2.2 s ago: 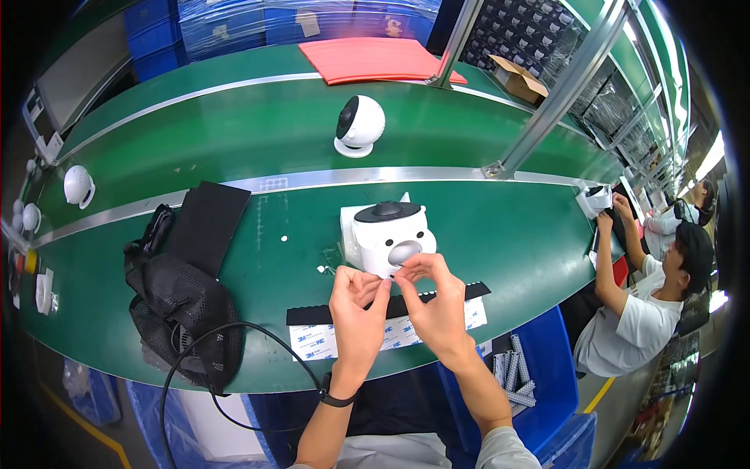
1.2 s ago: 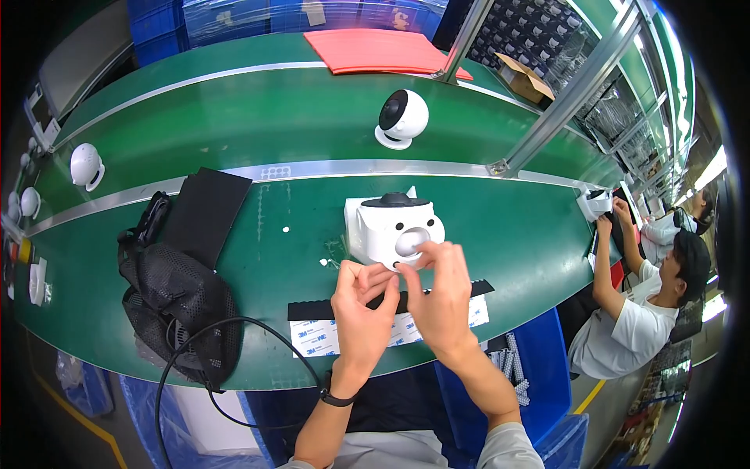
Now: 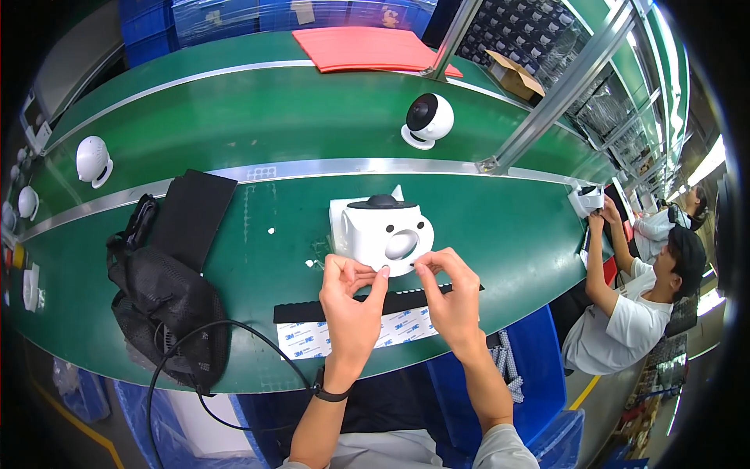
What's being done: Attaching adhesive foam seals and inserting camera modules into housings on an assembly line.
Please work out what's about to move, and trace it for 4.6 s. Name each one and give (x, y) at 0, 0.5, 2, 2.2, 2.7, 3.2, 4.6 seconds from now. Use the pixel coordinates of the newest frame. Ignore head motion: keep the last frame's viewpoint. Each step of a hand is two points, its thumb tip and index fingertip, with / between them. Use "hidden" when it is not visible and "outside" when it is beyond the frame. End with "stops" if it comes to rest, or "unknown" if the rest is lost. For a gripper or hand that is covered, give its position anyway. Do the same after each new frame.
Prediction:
small white round fan with black grille: (388, 232) (387, 232) (389, 234) (393, 243) (375, 110) (375, 116) (633, 81)
left hand: (387, 269)/(358, 275) (386, 269)/(358, 275) (356, 277)/(328, 270) (378, 287)/(333, 276) (345, 271)/(339, 276) (317, 297)/(307, 318) (526, 398)/(476, 318)
right hand: (419, 265)/(420, 261) (418, 265)/(421, 261) (417, 286)/(453, 225) (393, 293)/(391, 179) (372, 129)/(385, 76) (380, 135)/(371, 89) (535, 319)/(442, 263)

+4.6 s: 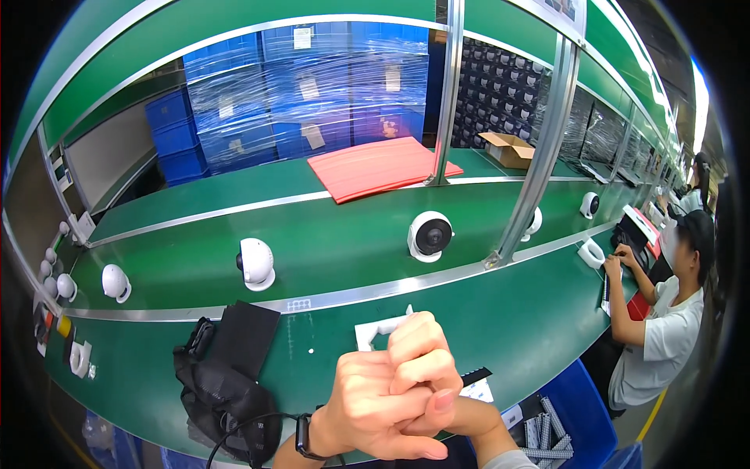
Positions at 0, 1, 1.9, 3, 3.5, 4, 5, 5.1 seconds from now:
left hand: (458, 450)/(426, 402) (268, 286)/(313, 375) (215, 288)/(277, 368) (222, 310)/(286, 387) (218, 316)/(280, 391) (224, 322)/(287, 392) (165, 333)/(244, 418) (162, 335)/(244, 419)
right hand: (427, 401)/(385, 374) (319, 396)/(322, 318) outside outside outside outside outside outside

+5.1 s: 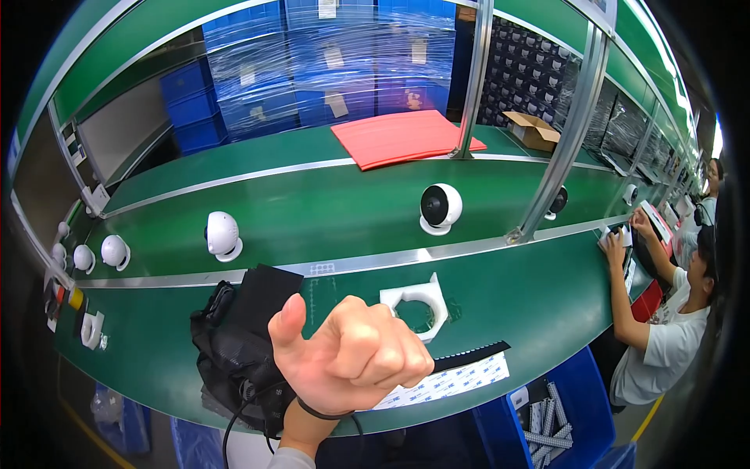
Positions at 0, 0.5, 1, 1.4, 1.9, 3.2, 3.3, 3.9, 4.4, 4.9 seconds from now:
small white round fan with black grille: (223, 234) (223, 234) (223, 234) (223, 234) (223, 234) hidden hidden hidden (406, 313) (416, 311)
left hand: (259, 280)/(328, 363) (264, 290)/(326, 366) (278, 310)/(327, 378) (331, 322)/(350, 384) (357, 356)/(361, 400) (372, 301)/(372, 290) (364, 296)/(370, 289) (383, 277)/(370, 290) (469, 387)/(451, 382) (446, 395)/(437, 377)
right hand: outside outside outside outside outside (411, 295)/(411, 262) (416, 316)/(418, 284) (410, 326)/(426, 326) (439, 306)/(441, 313) (425, 364)/(423, 359)

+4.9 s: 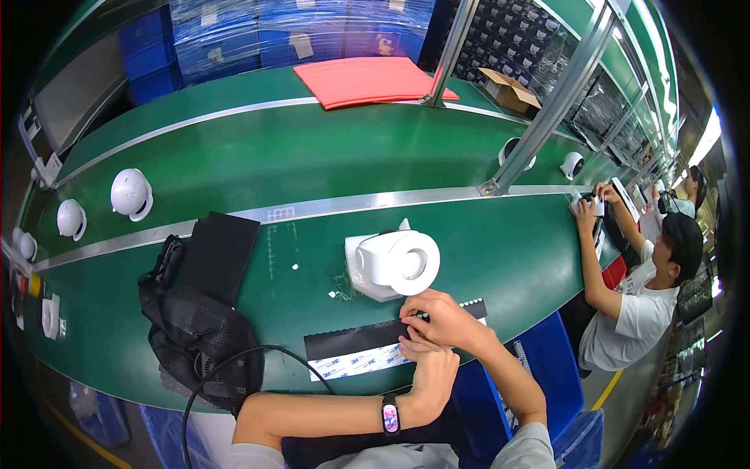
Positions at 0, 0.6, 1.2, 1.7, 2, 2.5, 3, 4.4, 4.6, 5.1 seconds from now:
small white round fan with black grille: (397, 261) (397, 261) (405, 263) (401, 264) (402, 263) (408, 263) stops
small black adhesive foot pad: hidden hidden (411, 234) (406, 233) (417, 238) (433, 246) (431, 245) (424, 246) stops
left hand: (429, 356)/(418, 337) (438, 358)/(420, 342) (386, 249)/(377, 236) (389, 253)/(382, 246) (387, 252)/(382, 243) (402, 249)/(384, 246) stops
right hand: (406, 322)/(404, 317) (431, 317)/(433, 311) (411, 249)/(415, 235) (408, 248)/(412, 234) (409, 245)/(420, 220) (435, 243)/(436, 245) (433, 241)/(435, 246) (396, 323)/(395, 315) (402, 326)/(398, 320) (427, 311)/(432, 306)

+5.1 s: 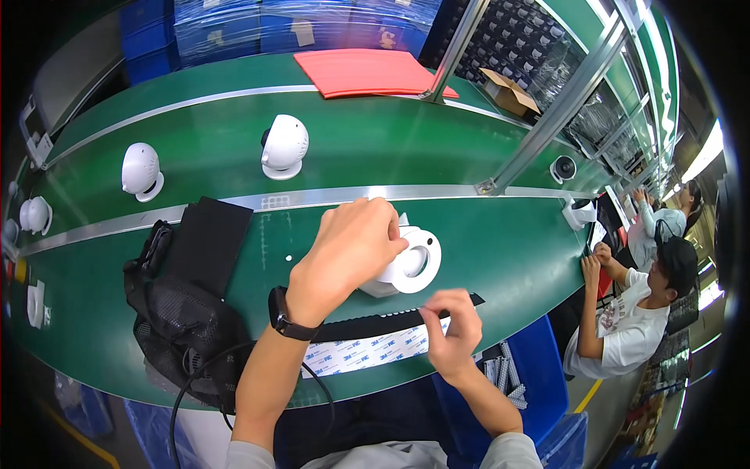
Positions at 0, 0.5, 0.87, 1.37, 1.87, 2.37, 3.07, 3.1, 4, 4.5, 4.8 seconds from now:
small white round fan with black grille: (410, 259) (409, 258) (407, 259) (403, 260) (408, 259) (408, 260) (401, 261) (402, 260) (405, 249) (382, 167) (377, 133)
small black adhesive foot pad: hidden (412, 277) (406, 279) (427, 265) (422, 283) (424, 281) hidden hidden hidden hidden hidden
left hand: (401, 243)/(383, 238) (400, 243)/(382, 239) (397, 243)/(380, 239) (394, 244)/(378, 241) (397, 244)/(378, 241) (398, 243)/(380, 241) (393, 245)/(377, 238) (394, 245)/(379, 237) (401, 240)/(389, 234) (393, 237)/(386, 215) (384, 250)/(366, 220)
right hand: (422, 308)/(429, 304) (409, 286)/(416, 276) (404, 286)/(411, 277) (414, 277)/(427, 265) (425, 281)/(427, 278) (426, 280)/(427, 278) (415, 278)/(415, 259) (414, 278)/(414, 258) (424, 221)/(417, 218) (389, 187)/(392, 142) (369, 155)/(396, 110)

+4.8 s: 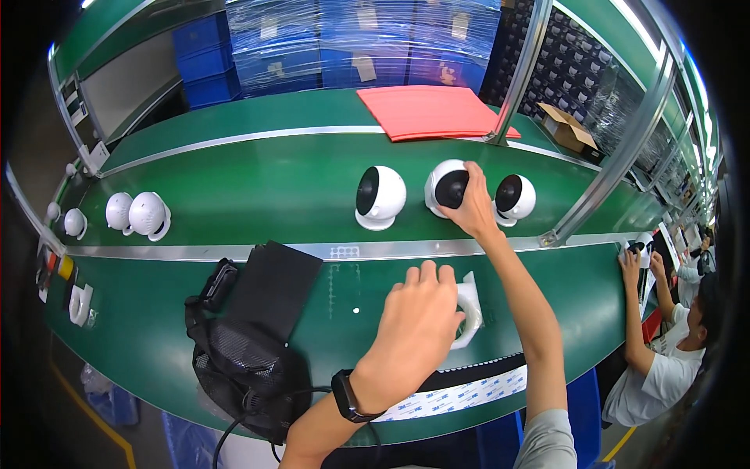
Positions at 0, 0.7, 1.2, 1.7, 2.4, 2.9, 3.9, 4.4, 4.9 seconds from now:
small white round fan with black grille: (449, 188) (494, 197) stops
small white round fan with black grille: (380, 195) (410, 202) (493, 328) (498, 336) (492, 352) (498, 361) (492, 356) (500, 347) (492, 339)
left hand: (455, 315)/(441, 286) (415, 288)/(393, 239) (444, 322)/(449, 277) (460, 344)/(441, 335) (464, 348)/(435, 308) (462, 308)/(452, 296) (460, 313)/(451, 303) (469, 305)/(451, 299) (469, 303)/(451, 298)
right hand: (438, 205)/(466, 161) (404, 202)/(436, 162) (474, 294)/(464, 266) (466, 357)/(468, 352) (438, 377)/(432, 369) (492, 315)/(497, 305) (480, 301)/(496, 279) (500, 302)/(500, 301) (499, 301)/(499, 302)

